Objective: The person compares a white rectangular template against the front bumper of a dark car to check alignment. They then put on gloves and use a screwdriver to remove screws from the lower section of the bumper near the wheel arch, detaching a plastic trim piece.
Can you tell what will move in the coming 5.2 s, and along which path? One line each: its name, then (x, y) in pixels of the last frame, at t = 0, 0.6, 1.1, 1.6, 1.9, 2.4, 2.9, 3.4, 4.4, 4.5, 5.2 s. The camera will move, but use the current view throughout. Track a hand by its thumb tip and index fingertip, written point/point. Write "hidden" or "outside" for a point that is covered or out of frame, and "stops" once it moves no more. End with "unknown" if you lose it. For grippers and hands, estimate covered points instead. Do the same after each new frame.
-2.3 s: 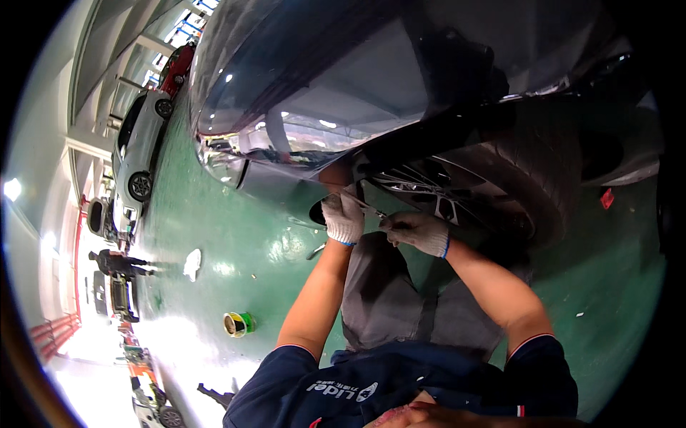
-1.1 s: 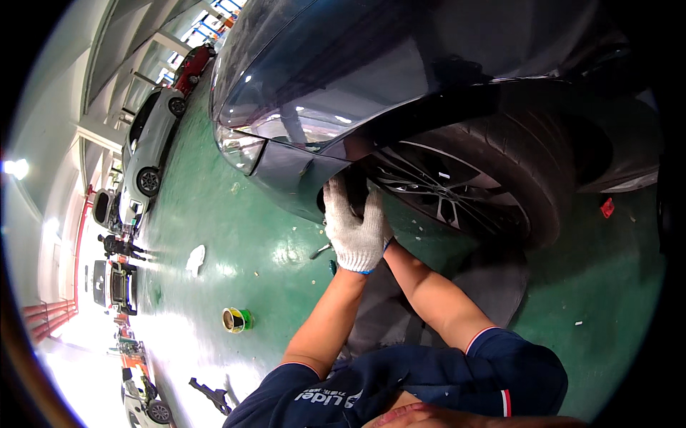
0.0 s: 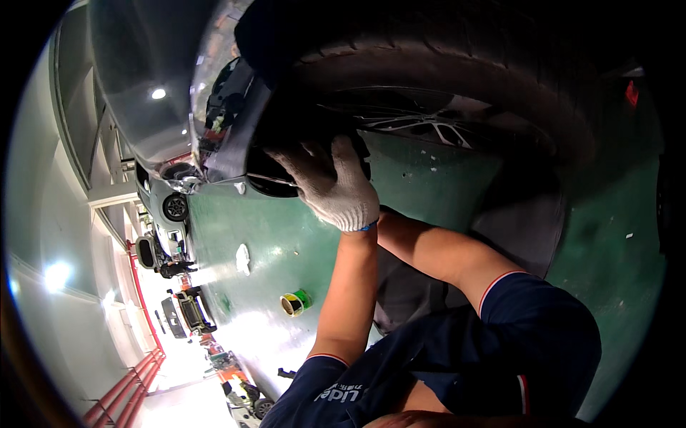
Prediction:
black plastic wheel arch liner: (305, 155) (305, 159) (302, 172) (299, 174) (306, 194) hidden hidden hidden hidden hidden hidden
left hand: (342, 137)/(270, 134) (355, 134)/(308, 125) (354, 135)/(327, 130) (346, 142)/(321, 137) (357, 150)/(332, 137) (359, 167)/(344, 157) (373, 140)/(373, 138) (365, 149)/(368, 148) (363, 143)/(360, 135) (366, 141)/(363, 134) (352, 155)/(349, 138)
right hand: (328, 159)/(303, 151) (340, 137)/(308, 127) (328, 144)/(302, 145) (321, 157)/(306, 158) (324, 161)/(316, 160) (324, 153)/(317, 133) (330, 158)/(302, 121) (339, 153)/(334, 129) (343, 152)/(343, 147) (345, 150)/(346, 144) (340, 148)/(338, 137)

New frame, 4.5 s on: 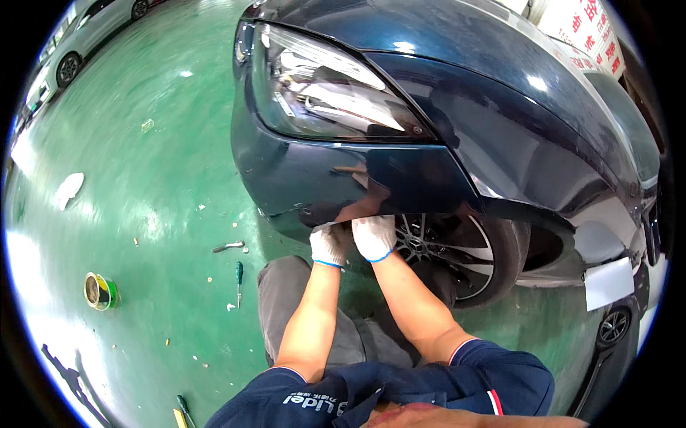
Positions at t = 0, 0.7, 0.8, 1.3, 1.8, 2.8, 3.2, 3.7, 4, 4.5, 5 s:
black plastic wheel arch liner: hidden hidden hidden (328, 223) (346, 215) (352, 217) (347, 215) (346, 217) stops
left hand: (347, 217)/(345, 210) (324, 216)/(331, 203) (322, 216)/(332, 202) (325, 216)/(336, 206) (402, 258)/(383, 215) (445, 242)/(428, 228) stops
right hand: (351, 214)/(351, 210) (347, 209)/(349, 199) (345, 210)/(349, 201) (348, 205)/(343, 203) (345, 214)/(331, 218) (368, 221)/(357, 221) (370, 214)/(359, 212) (359, 226)/(347, 224) (368, 229)/(355, 226) (367, 224)/(354, 219) (365, 224)/(343, 218)

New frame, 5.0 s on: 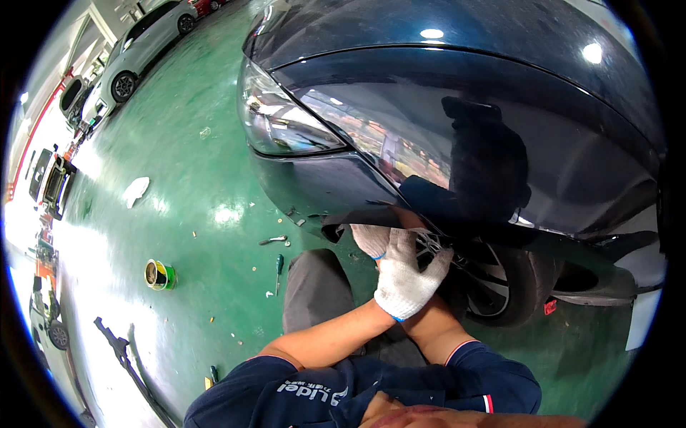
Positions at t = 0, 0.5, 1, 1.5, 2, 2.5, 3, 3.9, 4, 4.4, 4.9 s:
metal screwdriver-like tool with dark red handle: hidden hidden hidden hidden hidden (377, 247) (482, 393) (335, 407) (334, 404) (331, 407) (326, 419)
black plastic wheel arch liner: (352, 219) (351, 219) (350, 219) (344, 222) (359, 220) (354, 214) (354, 210) (348, 221) (347, 221) (342, 190) (345, 198)
left hand: (444, 251)/(427, 239) (443, 252)/(425, 237) (451, 247)/(429, 232) (451, 247)/(430, 226) (424, 250)/(407, 212) (379, 263)/(370, 216) (363, 251)/(351, 205) (347, 244)/(342, 184) (349, 239)/(339, 180) (339, 219)/(329, 168) (337, 237)/(325, 188)
right hand: (393, 224)/(370, 217) (392, 222)/(370, 215) (380, 230)/(361, 225) (369, 230)/(354, 225) (348, 214)/(337, 211) (380, 259)/(380, 264) (471, 402)/(464, 401) (320, 403)/(320, 401) (323, 403)/(322, 401) (316, 401)/(315, 400) (313, 413)/(313, 413)

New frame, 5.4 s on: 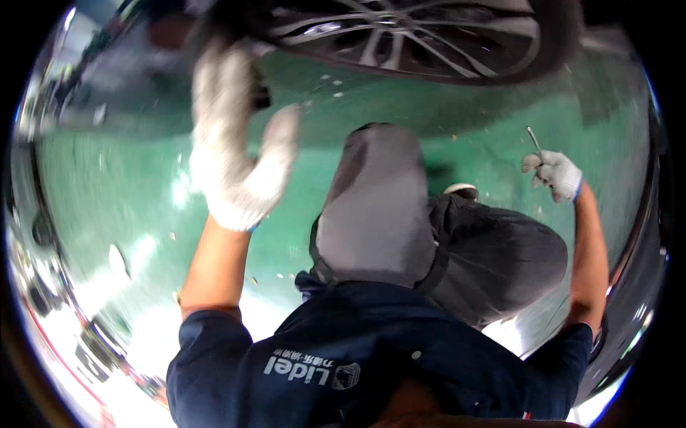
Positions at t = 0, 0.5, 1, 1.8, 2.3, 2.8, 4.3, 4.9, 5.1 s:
metal screwdriver-like tool with dark red handle: (538, 150) (445, 51) (452, 47) (368, 220) (298, 275) (330, 302) (408, 84) (470, 45) (479, 23)
black plastic wheel arch liner: (238, 64) (263, 89) (263, 89) (263, 89) (263, 89) (263, 89) (263, 89) (261, 86) (257, 84)
left hand: (284, 107)/(241, 47) (270, 204)/(258, 187) (360, 341)/(355, 340) (450, 324)/(447, 323) (374, 372)/(366, 360) (317, 305)/(313, 292) (305, 80)/(257, 87) (313, 50)/(248, 69) (307, 52)/(249, 69)
right hand: (541, 174)/(527, 163) (460, 63)/(447, 62) (455, 58)/(438, 56) (373, 215)/(366, 213) (323, 274)/(317, 264) (355, 302)/(345, 282) (422, 104)/(408, 102) (493, 63)/(485, 64) (503, 45)/(486, 42)

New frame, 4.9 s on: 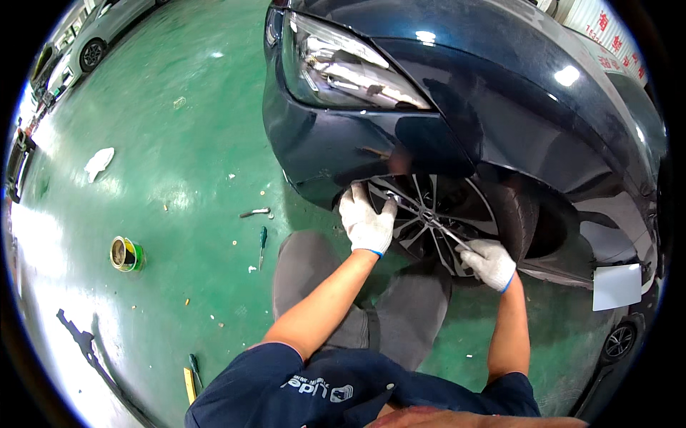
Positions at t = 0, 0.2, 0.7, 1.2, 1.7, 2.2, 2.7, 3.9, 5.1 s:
metal screwdriver-like tool with dark red handle: (460, 242) (471, 233) (468, 242) (463, 247) (435, 236) hidden hidden hidden hidden
black plastic wheel arch liner: (348, 195) (348, 191) (348, 185) (340, 182) (327, 182) (342, 181) (348, 184) hidden (339, 191)
left hand: (390, 201)/(356, 181) (387, 199)/(357, 182) (375, 188)/(356, 177) (388, 186)/(379, 170) (387, 179)/(384, 172) (363, 181)/(365, 182) (359, 186)/(362, 186) (383, 191)/(382, 187) (415, 180)/(406, 166)
right hand: (466, 254)/(462, 255) (477, 247)/(469, 245) (478, 255)/(467, 251) (477, 261)/(466, 257) (451, 245)/(436, 243) (387, 183)/(377, 184) (375, 180)/(367, 181) (399, 155)/(402, 152) (355, 181)/(356, 185)

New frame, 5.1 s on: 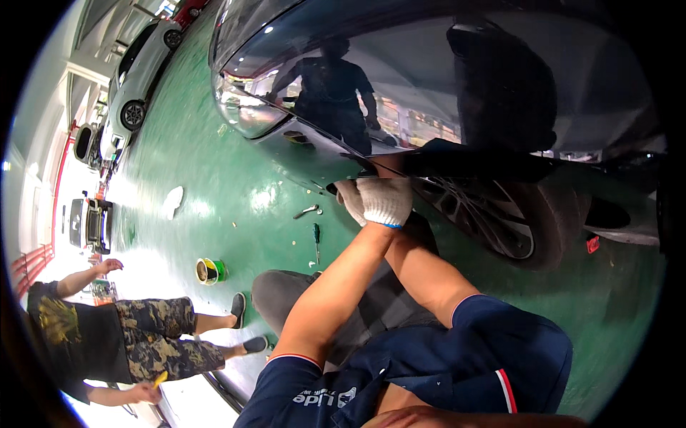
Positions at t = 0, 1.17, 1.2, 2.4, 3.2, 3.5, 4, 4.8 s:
left hand: (407, 163)/(395, 147) (451, 174)/(429, 165) (451, 172)/(429, 160) (427, 168)/(417, 150) (432, 168)/(422, 150) (434, 165)/(424, 146) (436, 169)/(427, 150) (438, 171)/(425, 148)
right hand: (337, 184)/(349, 183) (371, 201)/(377, 202) (372, 204)/(377, 204) (361, 202)/(366, 203) (342, 192)/(346, 192) (344, 187)/(345, 186) (350, 183)/(352, 182) (352, 184)/(350, 189)

